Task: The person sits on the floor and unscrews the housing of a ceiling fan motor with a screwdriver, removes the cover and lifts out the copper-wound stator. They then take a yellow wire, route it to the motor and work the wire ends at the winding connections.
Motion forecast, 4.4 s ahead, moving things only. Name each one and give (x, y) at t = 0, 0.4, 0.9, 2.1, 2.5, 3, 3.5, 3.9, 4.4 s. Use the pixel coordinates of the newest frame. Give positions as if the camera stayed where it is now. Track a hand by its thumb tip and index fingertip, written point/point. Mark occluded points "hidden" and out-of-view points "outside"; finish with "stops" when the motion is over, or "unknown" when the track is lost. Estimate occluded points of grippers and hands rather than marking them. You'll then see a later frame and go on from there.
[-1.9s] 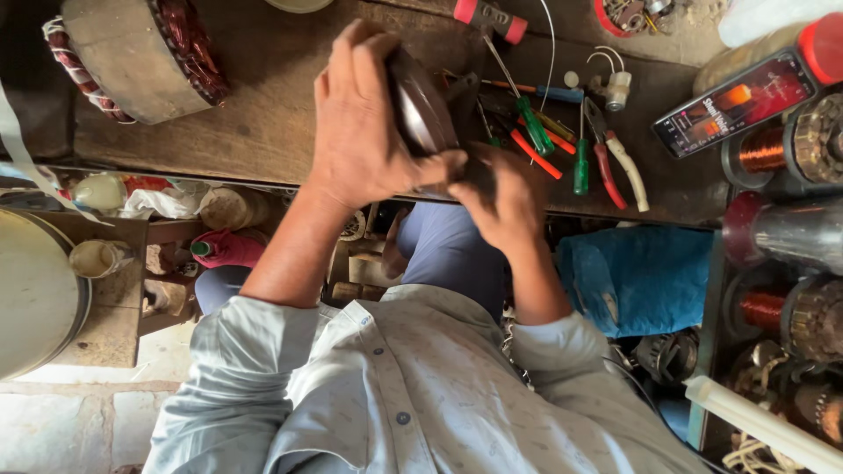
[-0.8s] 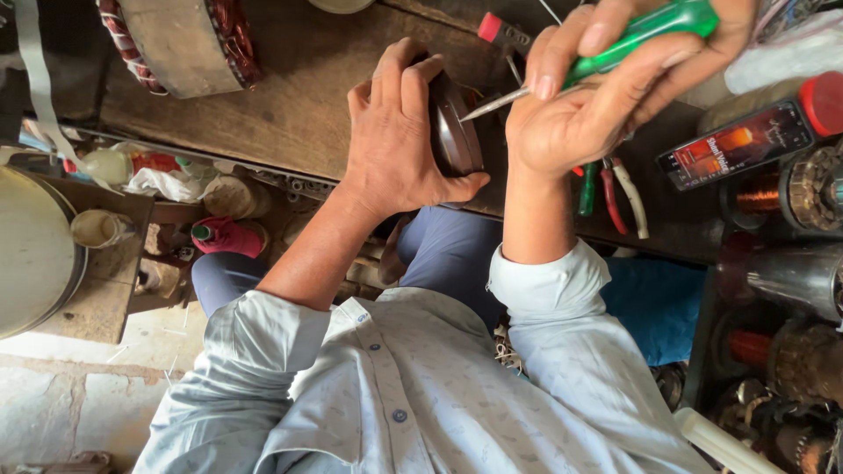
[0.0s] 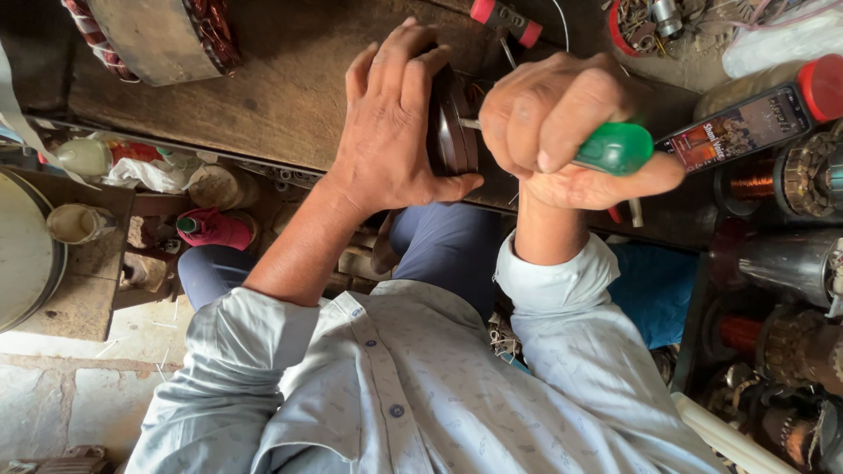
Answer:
maroon ceiling fan motor housing: (450, 126) (465, 148) (451, 140) (458, 151) (450, 142) stops
large green-handled screwdriver: (580, 142) (567, 126) (556, 106) (481, 56) (515, 51) (521, 45) (519, 79) (515, 77) (516, 64)
pliers with red and cream handles: (627, 211) (627, 211) (627, 211) (606, 163) (700, 139) outside outside (755, 105) (738, 107)
left hand: (478, 175)/(450, 51) (493, 136)/(490, 129) (500, 132)/(499, 111) (479, 92)/(472, 96) (483, 91)/(474, 101) (484, 94)/(478, 98) (484, 109)/(482, 105) (484, 105)/(482, 101) (483, 98)/(481, 86)
right hand: (698, 181)/(557, 159) (664, 161)/(551, 130) (713, 159)/(634, 131) (596, 199)/(618, 193) (675, 201)/(702, 164) (729, 97)/(724, 17) (734, 126)/(747, 57) (686, 163)/(714, 86) (673, 153)/(700, 81)

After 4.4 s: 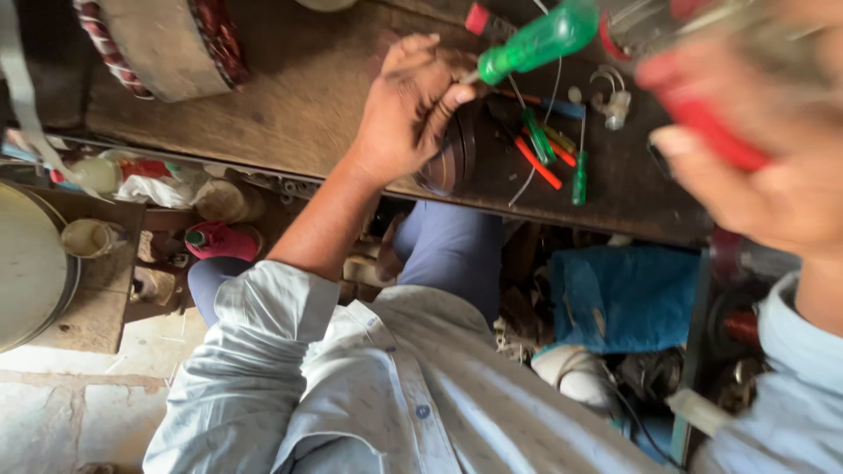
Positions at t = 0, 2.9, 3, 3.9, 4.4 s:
maroon ceiling fan motor housing: (448, 138) (378, 106) (376, 102) (385, 83) (385, 58)
large green-handled screwdriver: (503, 59) (647, 57) (572, 91) (476, 212) (465, 196)
pliers with red and cream handles: (711, 86) hidden hidden (592, 193) (592, 193)
left hand: (474, 92)/(472, 82) (424, 143)/(320, 46) (411, 126)/(316, 31) (413, 98)/outside (427, 92)/outside
right hand: (653, 132)/(671, 60) (609, 52)/(629, 37) (590, 117)/(604, 101) (479, 224)/(484, 203) (457, 209)/(471, 190)

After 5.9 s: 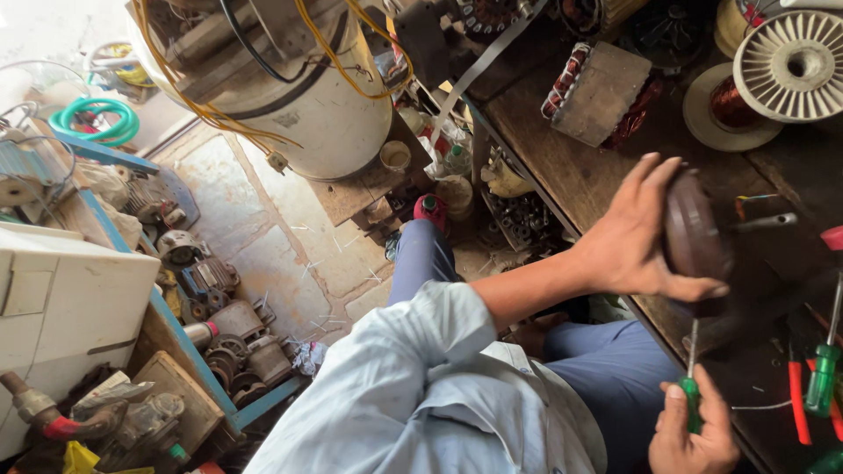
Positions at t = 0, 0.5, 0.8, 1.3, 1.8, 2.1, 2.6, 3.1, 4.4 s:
maroon ceiling fan motor housing: (693, 237) (642, 248) (665, 260) (652, 263) (651, 265) (652, 265) (653, 269) (648, 268) (675, 258)
large green-handled screwdriver: (690, 384) (684, 383) (700, 406) (673, 419) (684, 421) (688, 418) (703, 400) (736, 394) (727, 365)
left hand: (707, 299)/(669, 156) (610, 326)/(592, 206) (612, 367)/(582, 251) (646, 211)/(653, 186) (642, 208)/(663, 197) (643, 206)/(666, 196) (641, 207)/(665, 200) (637, 202)/(659, 197) (684, 201)/(686, 169)
right hand: (672, 391)/(690, 373) (678, 388)/(685, 376) (686, 418)/(707, 403) (664, 419)/(688, 413) (676, 423)/(700, 412) (681, 422)/(703, 411) (701, 416)/(715, 398) (745, 427)/(736, 384) (726, 381)/(727, 356)

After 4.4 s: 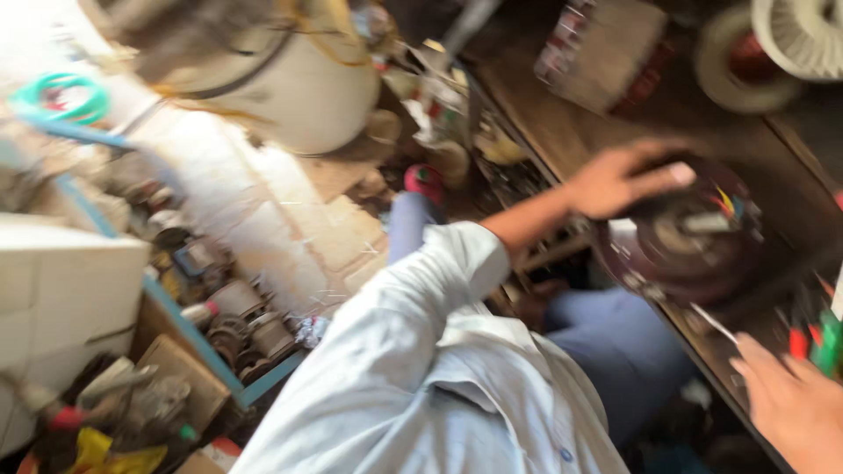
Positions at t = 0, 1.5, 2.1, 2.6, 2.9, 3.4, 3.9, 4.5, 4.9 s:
large green-handled screwdriver: (731, 337) (597, 314) (586, 220) (572, 240) (559, 189) (553, 175) (550, 168) (546, 173) (536, 172)
second green-handled screwdriver: (832, 327) (832, 327) (832, 327) (832, 327) (832, 327) outside (841, 321) (822, 317) outside
left hand: (697, 172)/(699, 135) (590, 277)/(606, 294) (621, 295)/(576, 185) (602, 278)/(589, 218) (564, 196)/(564, 193) (563, 177)/(548, 171) (561, 177)/(570, 165) (560, 184)/(555, 177) (548, 175)/(535, 190)
right hand: (729, 353)/(731, 329) (621, 343)/(641, 324) (523, 330)/(580, 289) (527, 316)/(559, 292) (769, 283)/(789, 282) outside (823, 303)/(827, 300) (770, 287)/(779, 285) (798, 296)/(808, 305)

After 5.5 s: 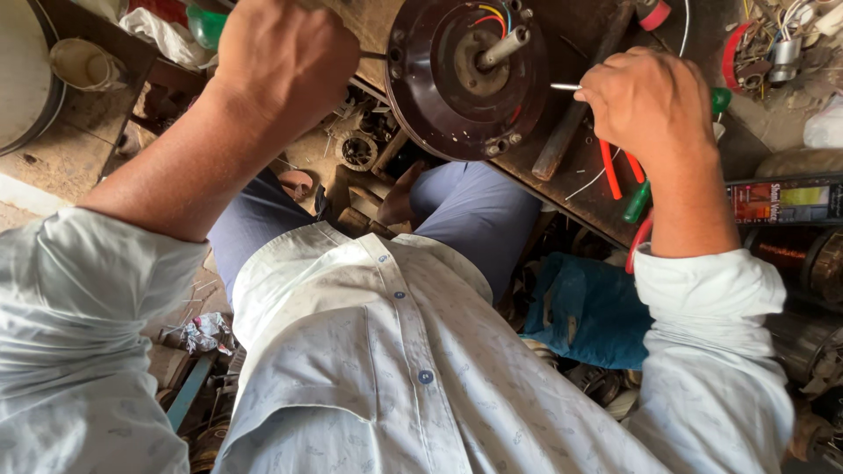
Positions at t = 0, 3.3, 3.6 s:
large green-handled screwdriver: (283, 39) hidden (319, 32)
second green-handled screwdriver: (639, 95) (640, 107) (630, 110)
right hand: (593, 86)/(597, 94) (601, 109)/(589, 96) (574, 100)/(570, 83)

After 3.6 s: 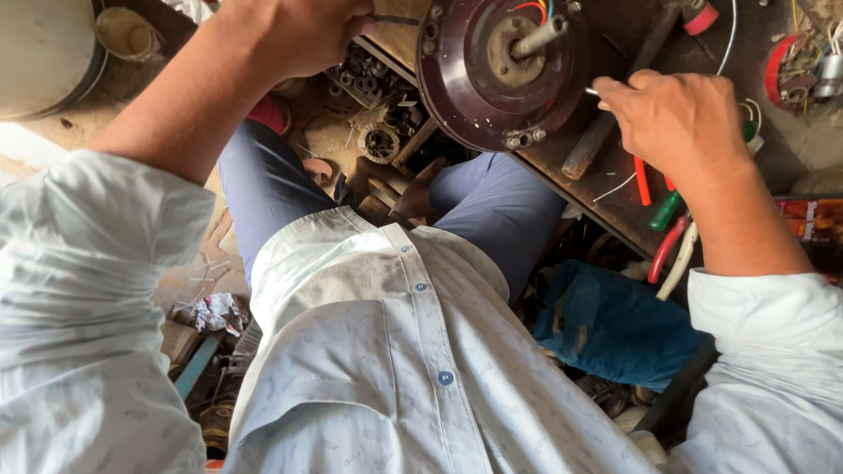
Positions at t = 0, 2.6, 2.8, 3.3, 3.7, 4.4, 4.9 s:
maroon ceiling fan motor housing: (501, 66) (500, 70) (498, 66) (507, 43) (552, 5) outside (551, 68)
large green-handled screwdriver: (362, 17) hidden (369, 22) (417, 23) (447, 62) outside (467, 73)
second green-handled screwdriver: (672, 112) (653, 99) (630, 107) (576, 126) (638, 44) (591, 3) (592, 48)
left hand: (371, 17)/(372, 14) (347, 16)/(332, 13) (378, 77)/outside (445, 101)/outside (506, 87)/(475, 51) (484, 60)/outside (503, 102)/outside
right hand: (610, 102)/(606, 85) (640, 100)/(643, 83) (545, 156)/(619, 82) (512, 137)/(598, 54) (590, 25)/outside (573, 34)/outside (620, 118)/(593, 90)

